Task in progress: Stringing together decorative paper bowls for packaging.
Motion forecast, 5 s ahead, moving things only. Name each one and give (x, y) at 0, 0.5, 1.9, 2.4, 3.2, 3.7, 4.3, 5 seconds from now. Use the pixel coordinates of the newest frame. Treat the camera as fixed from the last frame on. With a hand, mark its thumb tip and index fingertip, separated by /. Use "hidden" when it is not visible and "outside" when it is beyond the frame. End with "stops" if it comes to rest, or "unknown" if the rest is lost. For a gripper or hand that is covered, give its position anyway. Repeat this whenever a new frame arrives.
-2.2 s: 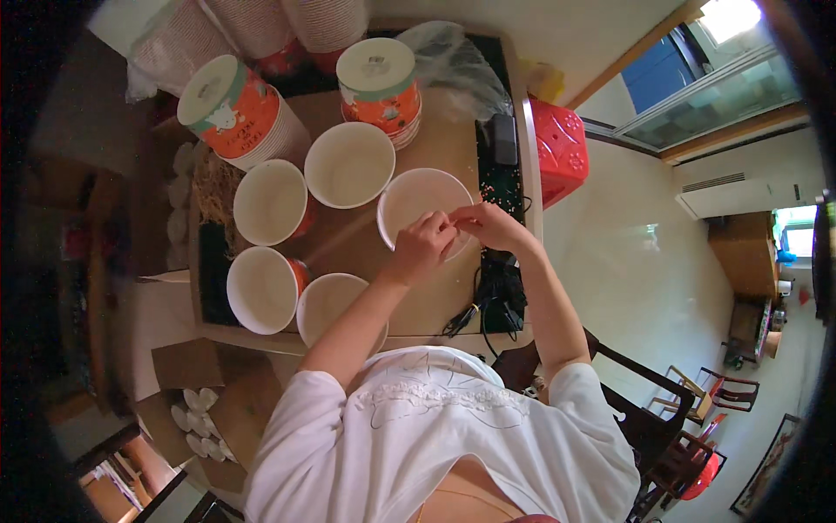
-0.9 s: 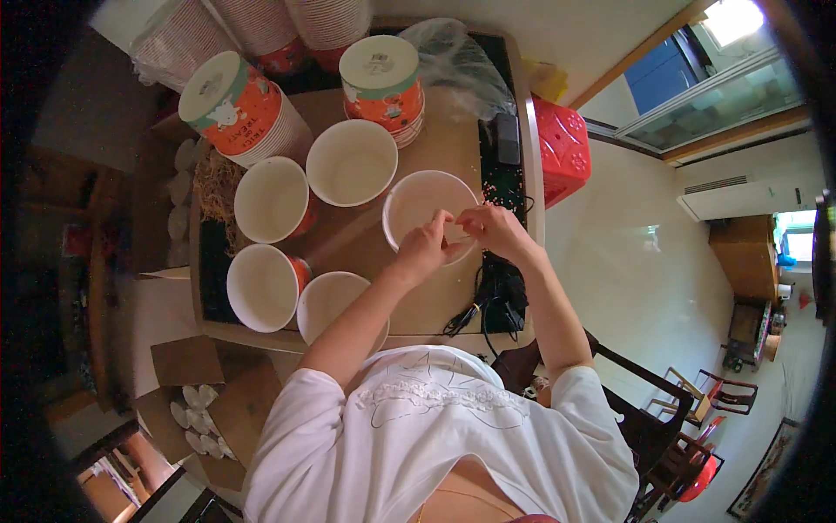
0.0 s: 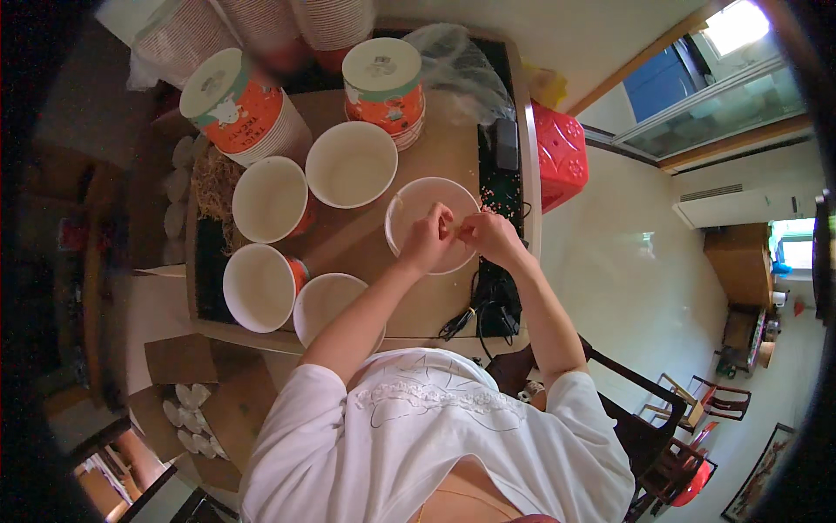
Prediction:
left hand: (458, 231)/(450, 228) (461, 249)/(458, 246) (454, 229)/(457, 232) (454, 237)/(455, 235) (451, 235)/(451, 233) (445, 232)/(444, 230) stops

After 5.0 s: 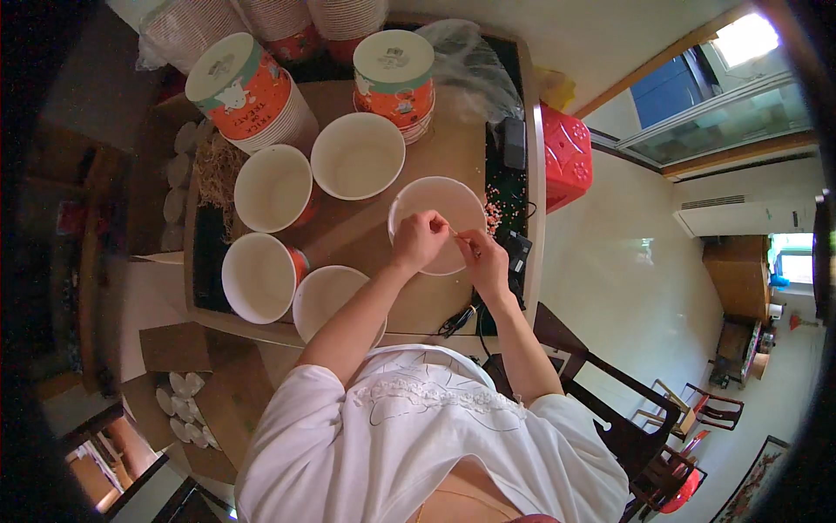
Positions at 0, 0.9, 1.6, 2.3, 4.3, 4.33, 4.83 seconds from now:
orange paper bowl with white inside: (438, 225) (436, 243) (445, 218) (443, 236) hidden hidden hidden
orange paper bowl with white inside: (334, 309) (334, 309) (334, 309) (334, 309) (345, 314) (345, 312) (369, 231)
orange paper bowl with white inside: (358, 156) (358, 156) (358, 156) (358, 156) (358, 157) (357, 159) (458, 180)
left hand: (445, 228)/(443, 228) (449, 230)/(447, 229) (454, 245)/(451, 242) (421, 228)/(423, 206) (374, 358)/(370, 337) (375, 358)/(370, 339) (343, 265)/(337, 245)
right hand: (462, 242)/(464, 237) (464, 243)/(466, 238) (474, 248)/(475, 242) (489, 228)/(488, 221) (385, 200)/(369, 185) (384, 202)/(369, 188) (454, 230)/(445, 219)

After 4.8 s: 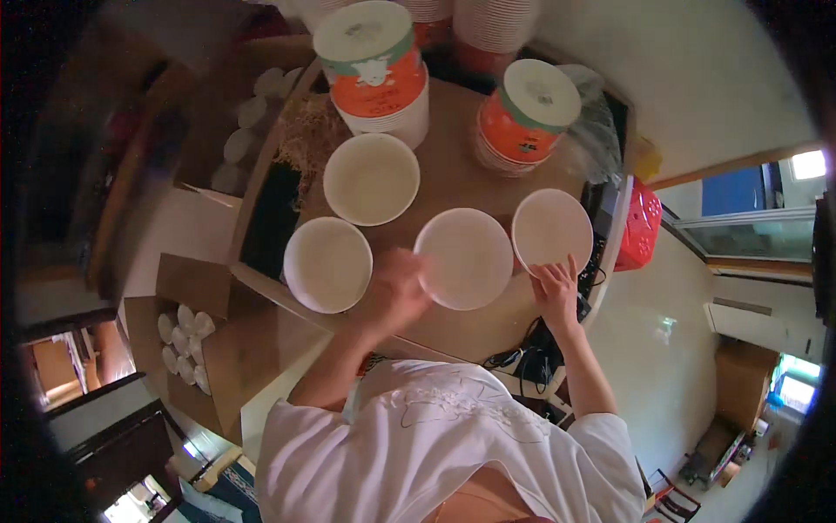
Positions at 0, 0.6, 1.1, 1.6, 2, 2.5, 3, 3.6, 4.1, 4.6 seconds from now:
piece of tan twine: hidden hidden (248, 168) (479, 356) (540, 327) (510, 325) (489, 338) (563, 337) (558, 332) (517, 342)
left hand: (428, 285)/(428, 264) (316, 165)/(315, 162) (215, 110)/(212, 108) (432, 345)/(428, 333) (401, 295)/(401, 299) (469, 352)/(478, 342) (475, 347)/(476, 345) (408, 346)/(405, 344) (372, 335)/(370, 333) outside
right hand: (534, 279)/(530, 266) (557, 274)/(557, 263) (531, 298)/(530, 289) (505, 362)/(497, 362) (564, 326)/(554, 339) (486, 365)/(485, 361) (493, 353)/(491, 345) (594, 334)/(589, 337) (601, 331)/(598, 330) outside

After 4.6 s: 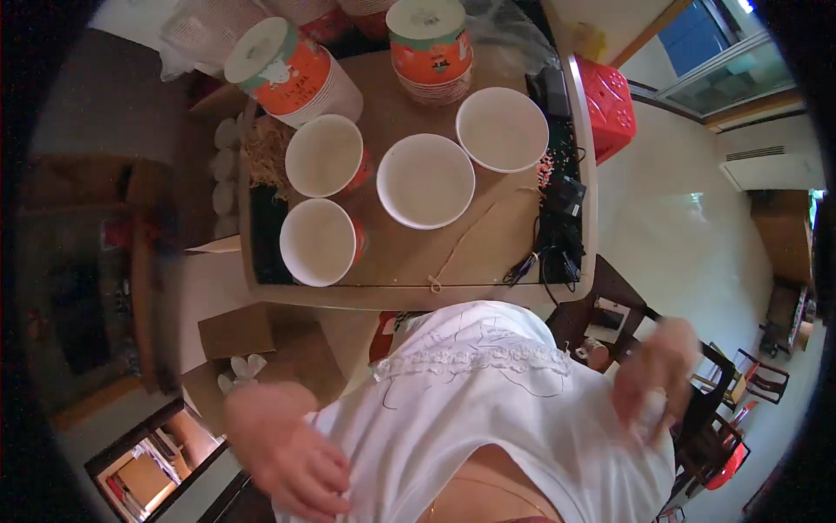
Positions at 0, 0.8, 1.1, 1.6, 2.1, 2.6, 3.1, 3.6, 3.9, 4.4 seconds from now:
piece of tan twine: (486, 213) (473, 228) (475, 221) (477, 224) (488, 222) (622, 241) (726, 263) (551, 204) (494, 217) (512, 220)
wavy piece of tan twine: (436, 281) (435, 281) (431, 279) (447, 271) (470, 265) (415, 256) (437, 253) (470, 247) stops
left hand: (317, 498)/(321, 495) (424, 270)/(419, 281) (430, 268)/(426, 277) (447, 270)/(448, 267) (472, 273)/(478, 262) (415, 262)/(413, 265) (389, 260)/(388, 260) (436, 238)/(435, 223) (461, 223)/(465, 193) (474, 264)/(472, 263)
right hand: (640, 415)/(625, 422) (450, 269)/(448, 264) (445, 273)/(446, 269) (458, 272)/(456, 270) (483, 269)/(485, 266) (676, 212)/(673, 217) (797, 311)/(785, 321) (576, 209)/(566, 206) (497, 216)/(494, 222) (483, 270)/(480, 272)

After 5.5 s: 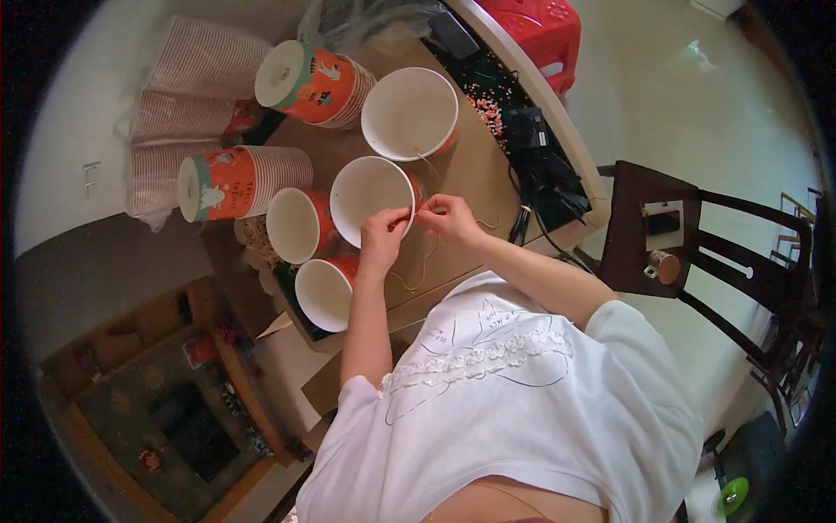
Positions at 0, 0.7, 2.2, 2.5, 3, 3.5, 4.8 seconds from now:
orange paper bowl with white inside: (374, 201) (375, 200) (390, 204) (391, 200) (380, 214) (381, 210) (385, 203)
piece of tan twine: (434, 183) (427, 182) (419, 198) (422, 197) (417, 200) stops
left hand: (403, 220)/(408, 210) (402, 207)/(402, 206) (427, 210)/(428, 201) (419, 199)/(420, 198) (416, 198)/(422, 204) (419, 204)/(421, 200) (402, 195)/(403, 195)
right hand: (418, 214)/(421, 215) (421, 219)/(423, 219) (424, 187)/(423, 186) (429, 198)/(426, 195) (427, 206)/(418, 200) (426, 202)/(418, 198) (420, 200)/(418, 197)

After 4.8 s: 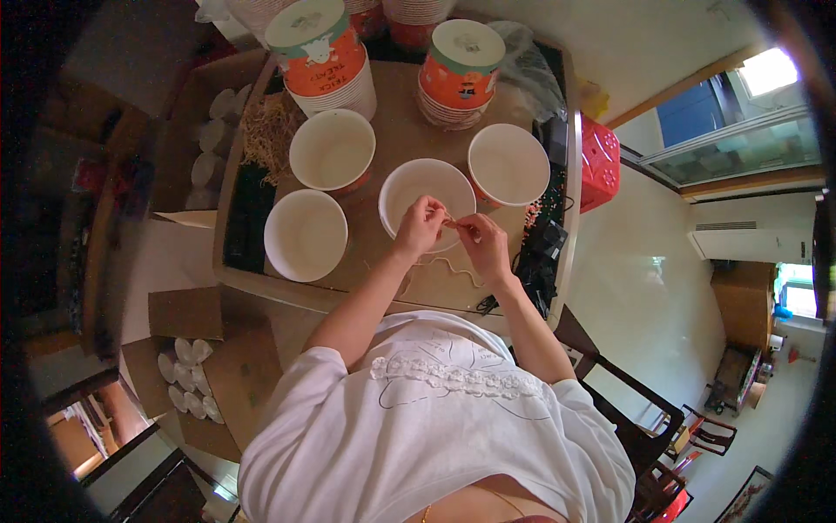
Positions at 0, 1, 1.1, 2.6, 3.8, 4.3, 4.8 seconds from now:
orange paper bowl with white inside: (427, 205) (427, 205) (427, 206) (426, 207) (415, 207) (434, 188) (434, 187)
piece of tan twine: (449, 221) (454, 225) (454, 226) (462, 231) (459, 246) (429, 239) (420, 253)
left hand: (441, 210)/(441, 211) (453, 227)/(448, 227) (452, 228)/(448, 227) (452, 232)/(449, 230) (452, 281)/(450, 281) (422, 291)/(425, 289) (424, 288)/(425, 286)
right hand: (462, 228)/(462, 225) (460, 231)/(461, 227) (460, 231)/(462, 227) (470, 232)/(469, 228) (458, 187)/(453, 174) (433, 138)/(415, 131) (450, 278)/(438, 267)

